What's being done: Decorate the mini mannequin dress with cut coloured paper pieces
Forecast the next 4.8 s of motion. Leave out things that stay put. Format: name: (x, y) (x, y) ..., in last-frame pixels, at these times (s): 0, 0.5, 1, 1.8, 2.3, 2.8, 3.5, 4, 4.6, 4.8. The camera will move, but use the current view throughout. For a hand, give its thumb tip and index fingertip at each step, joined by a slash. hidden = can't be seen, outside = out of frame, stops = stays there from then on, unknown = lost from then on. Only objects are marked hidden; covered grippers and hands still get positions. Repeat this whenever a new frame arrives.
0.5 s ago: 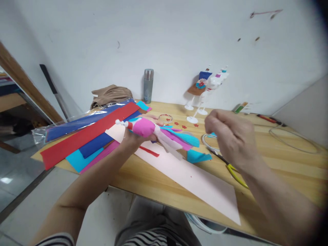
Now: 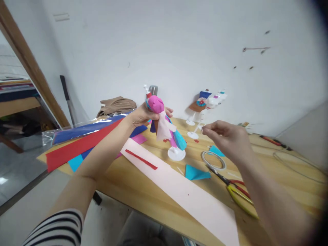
mini mannequin in pink and turquoise paper dress: (162, 120) (180, 122) (183, 122) (182, 123) (174, 123) (171, 125) (172, 124) (173, 124) (171, 123) (170, 122)
left hand: (160, 118)/(166, 114) (186, 123)/(187, 118) (188, 120)/(186, 115) (184, 121)/(184, 119) (174, 119)/(183, 112) (172, 121)/(177, 119) (172, 122)/(177, 119) (172, 121)/(176, 118) (171, 118)/(168, 116) (170, 113)/(167, 115)
right hand: (204, 128)/(204, 134) (192, 121)/(193, 123) (192, 120)/(195, 127) (206, 124)/(216, 126) (216, 116)/(225, 126) (189, 130)/(196, 135) (183, 134)/(176, 134) (184, 129)/(183, 134) (185, 132)/(172, 126) (184, 132)/(170, 123)

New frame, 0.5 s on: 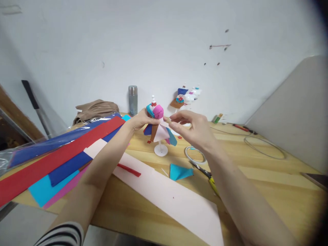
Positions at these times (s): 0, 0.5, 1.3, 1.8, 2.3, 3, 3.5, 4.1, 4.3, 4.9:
mini mannequin in pink and turquoise paper dress: (158, 123) (162, 123) (160, 124) (152, 125) (150, 127) (150, 126) (151, 126) (150, 125) stops
left hand: (162, 123)/(164, 118) (165, 120)/(164, 115) (161, 122)/(162, 119) (150, 121)/(160, 112) (149, 123)/(156, 120) (149, 124)/(156, 120) (150, 123)/(155, 118) (148, 120)/(147, 118) (147, 115)/(146, 117) (145, 121)/(149, 119)
right hand: (167, 122)/(169, 123) (169, 120)/(172, 126) (182, 123)/(191, 124) (190, 113)/(198, 123) (167, 130)/(173, 135) (160, 136)/(153, 137) (161, 131)/(161, 135) (163, 133)/(150, 128) (162, 133)/(147, 126) (160, 132)/(151, 125)

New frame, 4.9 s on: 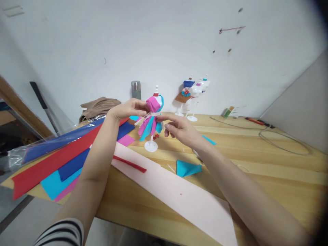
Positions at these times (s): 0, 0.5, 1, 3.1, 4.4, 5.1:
left hand: (148, 116)/(153, 114) (151, 114)/(150, 116) (152, 116)/(154, 115) (157, 115)/(155, 113) (156, 116)/(156, 111) (158, 117)/(159, 112)
right hand: (165, 127)/(155, 120) (165, 128)/(155, 121) (165, 126)/(157, 118) (166, 120)/(173, 126) (164, 122)/(172, 128) (202, 114)/(209, 122)

